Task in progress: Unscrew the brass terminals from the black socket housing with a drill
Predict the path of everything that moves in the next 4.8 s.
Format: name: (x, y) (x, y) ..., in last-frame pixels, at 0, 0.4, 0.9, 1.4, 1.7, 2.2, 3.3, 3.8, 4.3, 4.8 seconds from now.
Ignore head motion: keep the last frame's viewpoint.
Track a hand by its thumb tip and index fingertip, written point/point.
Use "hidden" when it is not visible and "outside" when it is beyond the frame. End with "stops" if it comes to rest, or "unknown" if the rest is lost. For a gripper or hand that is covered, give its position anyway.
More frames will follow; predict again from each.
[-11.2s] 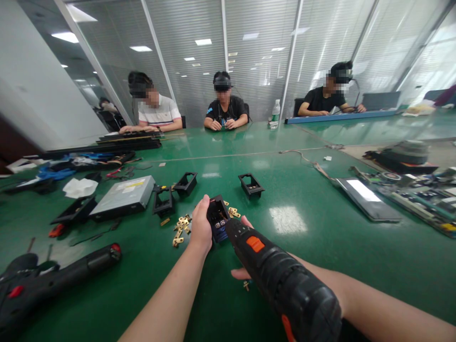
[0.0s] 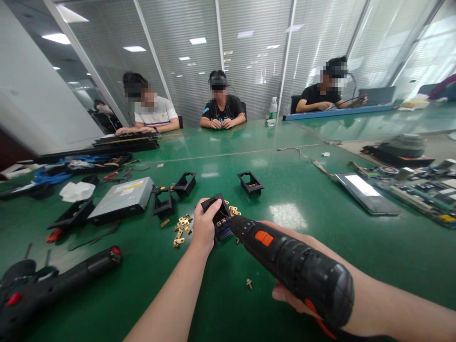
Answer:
black and orange cordless drill: (289, 263) (291, 246) (291, 249) (289, 250) (289, 252) (289, 251) (289, 251) (286, 255) (285, 260) (285, 259)
right hand: (262, 283)/(246, 226) (274, 292)/(277, 276) (272, 303)/(280, 289) (274, 294)/(304, 285) (275, 293)/(301, 282) (274, 292)/(299, 281) (277, 303)/(276, 287) (277, 321)/(278, 300) (283, 324)/(290, 314) (284, 325)/(286, 291)

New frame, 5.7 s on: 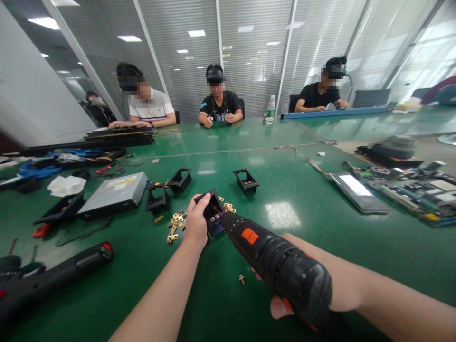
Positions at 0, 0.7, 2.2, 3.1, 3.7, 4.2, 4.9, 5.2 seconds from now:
black and orange cordless drill: (275, 262) (278, 256) (279, 252) (279, 250) (278, 248) stops
right hand: (276, 327)/(275, 285) (277, 325)/(276, 291) (279, 338)/(281, 292) (283, 335)/(281, 292) (278, 329)/(282, 289) (284, 334)/(285, 285) (288, 331)/(286, 281) (289, 334)/(288, 284)

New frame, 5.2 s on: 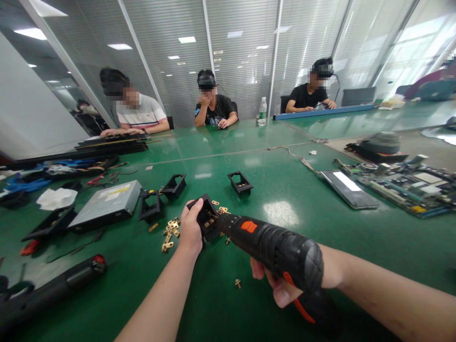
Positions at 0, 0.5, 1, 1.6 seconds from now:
black and orange cordless drill: (271, 248) (275, 234) (270, 238) (284, 247)
left hand: (203, 198)/(203, 204) (202, 201)/(199, 203) (194, 204)/(190, 202) (208, 205)/(200, 204)
right hand: (280, 338)/(280, 287) (285, 292)/(262, 268) (269, 276)/(236, 268) (273, 253)/(250, 259)

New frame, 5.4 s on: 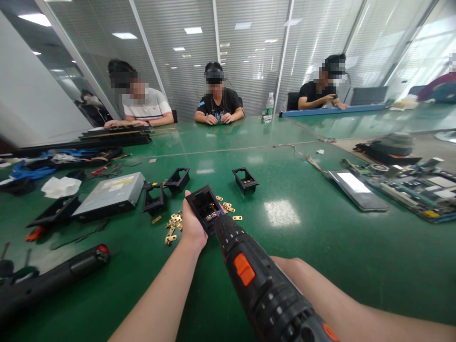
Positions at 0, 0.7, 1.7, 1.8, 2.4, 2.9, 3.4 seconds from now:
right hand: (252, 314)/(255, 305) (262, 316)/(256, 307) outside/(250, 308) outside/(252, 312) outside/(249, 313) outside/(252, 313) outside/(254, 314)

